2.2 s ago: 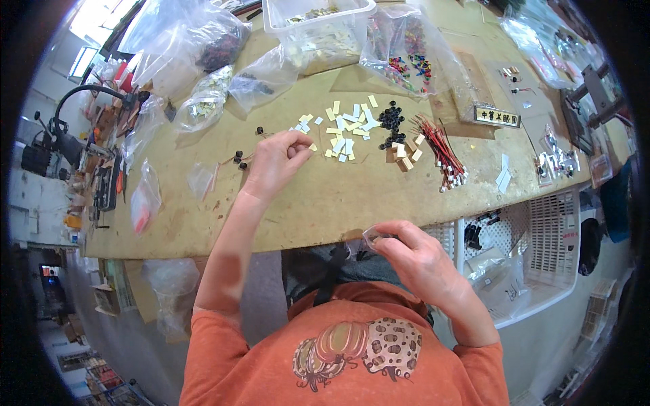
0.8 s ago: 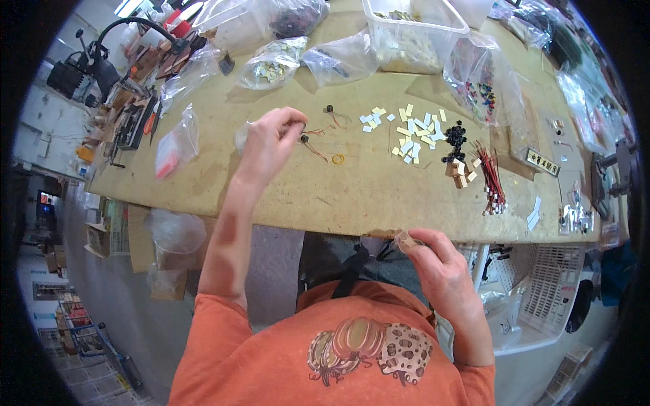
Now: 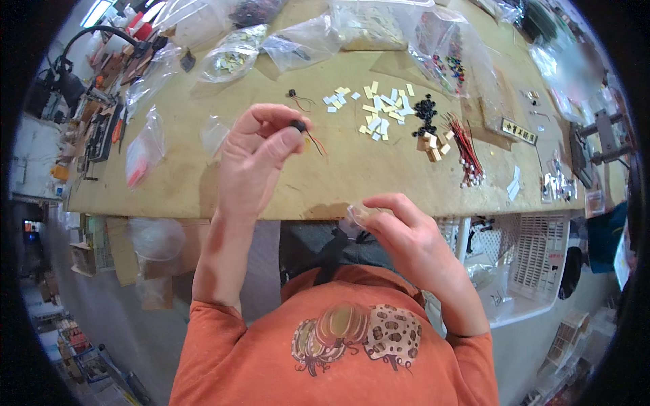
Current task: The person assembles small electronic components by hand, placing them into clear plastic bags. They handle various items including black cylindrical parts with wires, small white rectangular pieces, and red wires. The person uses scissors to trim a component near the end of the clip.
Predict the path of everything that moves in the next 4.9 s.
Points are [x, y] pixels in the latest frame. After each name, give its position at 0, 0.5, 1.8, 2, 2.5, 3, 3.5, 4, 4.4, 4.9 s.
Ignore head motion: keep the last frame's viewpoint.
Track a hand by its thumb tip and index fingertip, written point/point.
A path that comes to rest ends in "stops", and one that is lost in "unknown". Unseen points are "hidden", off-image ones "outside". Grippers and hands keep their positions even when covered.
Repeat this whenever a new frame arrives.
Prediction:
small clear zip bag of parts: [355, 217] [365, 213] [439, 149] [436, 147] [438, 144] [433, 141] [433, 137] [432, 135] [441, 139] [432, 145]
black cylindrical part with wires: [300, 127] [359, 206] hidden hidden hidden hidden hidden hidden hidden hidden
pinch of small metal parts: hidden hidden hidden hidden [512, 97] [507, 103] [515, 95] [513, 102] [489, 111] [454, 139]
left hand: [291, 133]/[293, 114] [350, 214]/[356, 200] [423, 158]/[424, 153] [424, 159]/[423, 153] [421, 157]/[420, 150] [420, 153]/[417, 147] [425, 149]/[420, 144] [422, 149]/[420, 142] [423, 148]/[421, 144] [424, 153]/[425, 148]
right hand: [379, 235]/[368, 219] [376, 232]/[370, 219] [495, 118]/[499, 110] [483, 120]/[484, 111] [520, 96]/[512, 92] [514, 98]/[509, 94] [524, 95]/[517, 92] [519, 100]/[512, 95] [512, 98]/[489, 99] [482, 107]/[451, 127]

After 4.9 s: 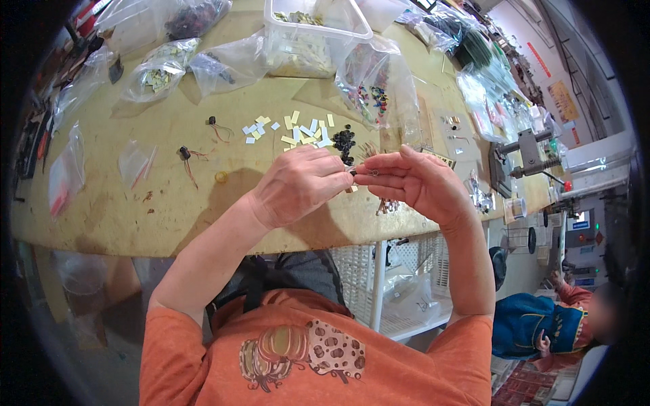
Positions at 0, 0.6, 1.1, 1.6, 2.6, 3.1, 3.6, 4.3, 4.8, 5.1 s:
few yellow and green LEDs: hidden hidden [365, 97] [382, 97] [386, 155] [370, 178] hidden hidden hidden hidden
single small colored LED: hidden hidden hidden hidden hidden hidden hidden [363, 102] [378, 113] [358, 171]
right hand: [404, 143]/[371, 162] [406, 124]/[393, 121] [352, 108]/[363, 97] [383, 87]/[372, 89] [424, 128]/[380, 140] [408, 144]/[370, 165] [394, 142]/[380, 147] [366, 108]/[367, 105] [382, 113]/[382, 113] [364, 169]/[365, 164]

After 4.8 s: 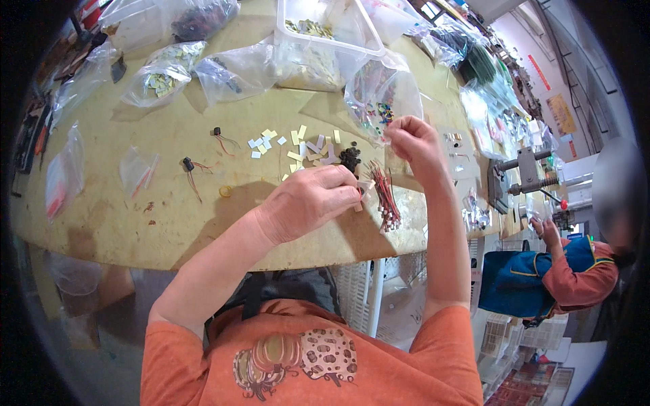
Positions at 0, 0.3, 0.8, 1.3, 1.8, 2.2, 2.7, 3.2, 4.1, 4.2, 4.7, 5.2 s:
small clear zip bag of parts: [363, 190] [362, 200] [355, 216] [362, 232] [361, 226] [361, 228] [359, 217] [359, 209] [379, 214] [372, 212] [363, 199] [359, 193]
single small colored LED: [386, 132] [365, 192] hidden hidden hidden hidden hidden hidden hidden hidden hidden hidden
left hand: [348, 204]/[354, 199] [348, 205]/[358, 200] [353, 210]/[360, 203] [356, 221]/[358, 218] [357, 216]/[354, 213] [355, 214]/[355, 208] [361, 218]/[361, 203] [354, 201]/[354, 196] [339, 185]/[342, 182] [348, 196]/[355, 187] [355, 213]/[361, 205] [358, 198]/[366, 185]
right hand: [390, 132]/[390, 132] [371, 190]/[372, 185] [367, 215]/[366, 203] [368, 226]/[370, 219] [367, 217]/[369, 209] [366, 220]/[365, 216] [368, 223]/[367, 215] [380, 196]/[377, 192] [400, 199]/[394, 196] [398, 197]/[393, 195] [371, 207]/[368, 197] [374, 204]/[368, 200]

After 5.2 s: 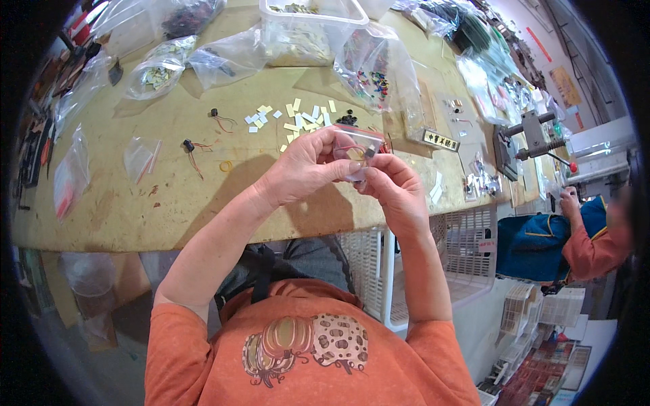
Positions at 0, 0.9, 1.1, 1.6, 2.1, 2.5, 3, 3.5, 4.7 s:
small clear zip bag of parts: [356, 155] [359, 182] [359, 184] [428, 191] [476, 187] hidden hidden hidden hidden
small clear zip bag with red strip: [141, 158] [141, 158] [141, 158] [141, 158] [141, 158] [141, 158] [144, 154] [167, 198] [306, 228]
left hand: [356, 159]/[363, 147] [346, 159]/[355, 153] [353, 174]/[358, 166] [324, 144]/[331, 141] [323, 149]/[329, 147] [344, 165]/[348, 162] [149, 152]/[144, 154] [168, 183]/[164, 184] [289, 237]/[289, 239]
right hand: [373, 165]/[367, 162] [372, 181]/[368, 170] [369, 184]/[366, 173] [437, 190]/[435, 182] [495, 182]/[497, 179] [483, 195]/[486, 189] [431, 189]/[427, 178] [299, 224]/[294, 217] [301, 240]/[308, 243]

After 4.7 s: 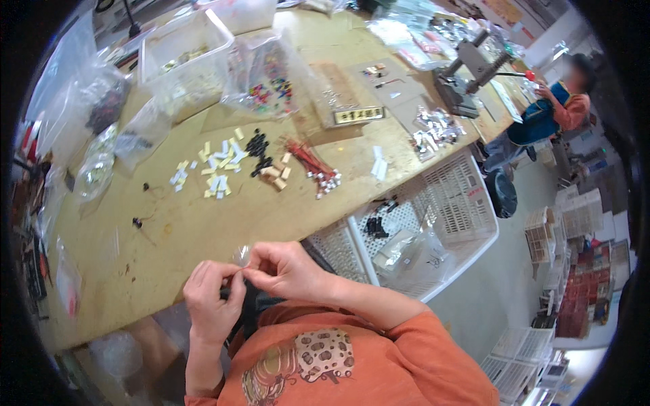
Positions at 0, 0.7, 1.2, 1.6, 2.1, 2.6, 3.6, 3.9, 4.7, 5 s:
small clear zip bag with red strip: [242, 260] [230, 251] [223, 238] [221, 238] [218, 240] [246, 250] [247, 259] [245, 255] [235, 250] [224, 238]
white rectangular strip: [382, 173] [382, 173] [385, 171] [384, 167] [400, 163] [259, 246] hidden hidden hidden hidden
left hand: [236, 272]/[233, 274] [235, 268]/[230, 273] [221, 254]/[216, 256] [222, 253]/[218, 253] [231, 252]/[224, 252] [256, 268]/[250, 267] [251, 278]/[249, 275] [248, 274]/[246, 272] [243, 270]/[238, 269] [240, 257]/[233, 255]
right hand: [246, 271]/[254, 271] [309, 210]/[310, 210] [387, 162]/[391, 162] [394, 159]/[395, 156] [405, 154]/[406, 158] [278, 232]/[273, 223] [332, 172]/[332, 167] [336, 167]/[338, 166] [343, 157]/[336, 149] [345, 156]/[339, 152]

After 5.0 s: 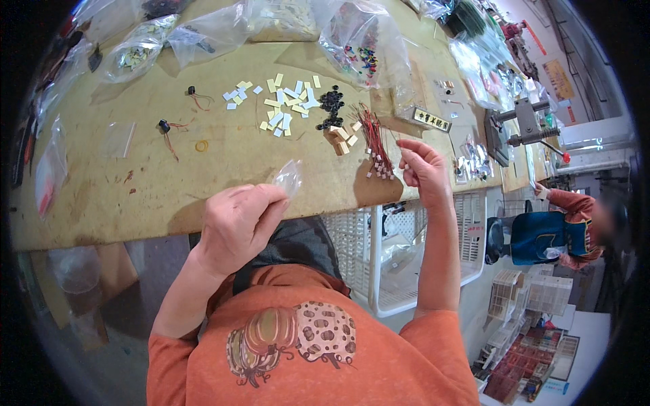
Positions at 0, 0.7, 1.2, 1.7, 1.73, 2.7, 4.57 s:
small clear zip bag with red strip: [287, 180] [389, 188] [379, 191] [330, 191] [329, 188] [315, 212] [312, 235]
red wire with white connector: [396, 144] [399, 137] [440, 151] [335, 181] [336, 179] [309, 203] hidden
left hand: [283, 206]/[280, 201] [378, 196]/[377, 188] [368, 201]/[369, 195] [313, 205]/[323, 198] [309, 203]/[320, 196] [300, 219]/[301, 215] [305, 228]/[309, 218]
right hand: [405, 149]/[398, 142] [416, 148]/[408, 138] [430, 161]/[432, 154] [343, 194]/[346, 177] [346, 191]/[349, 172] [315, 208]/[307, 201] [331, 238]/[325, 232]

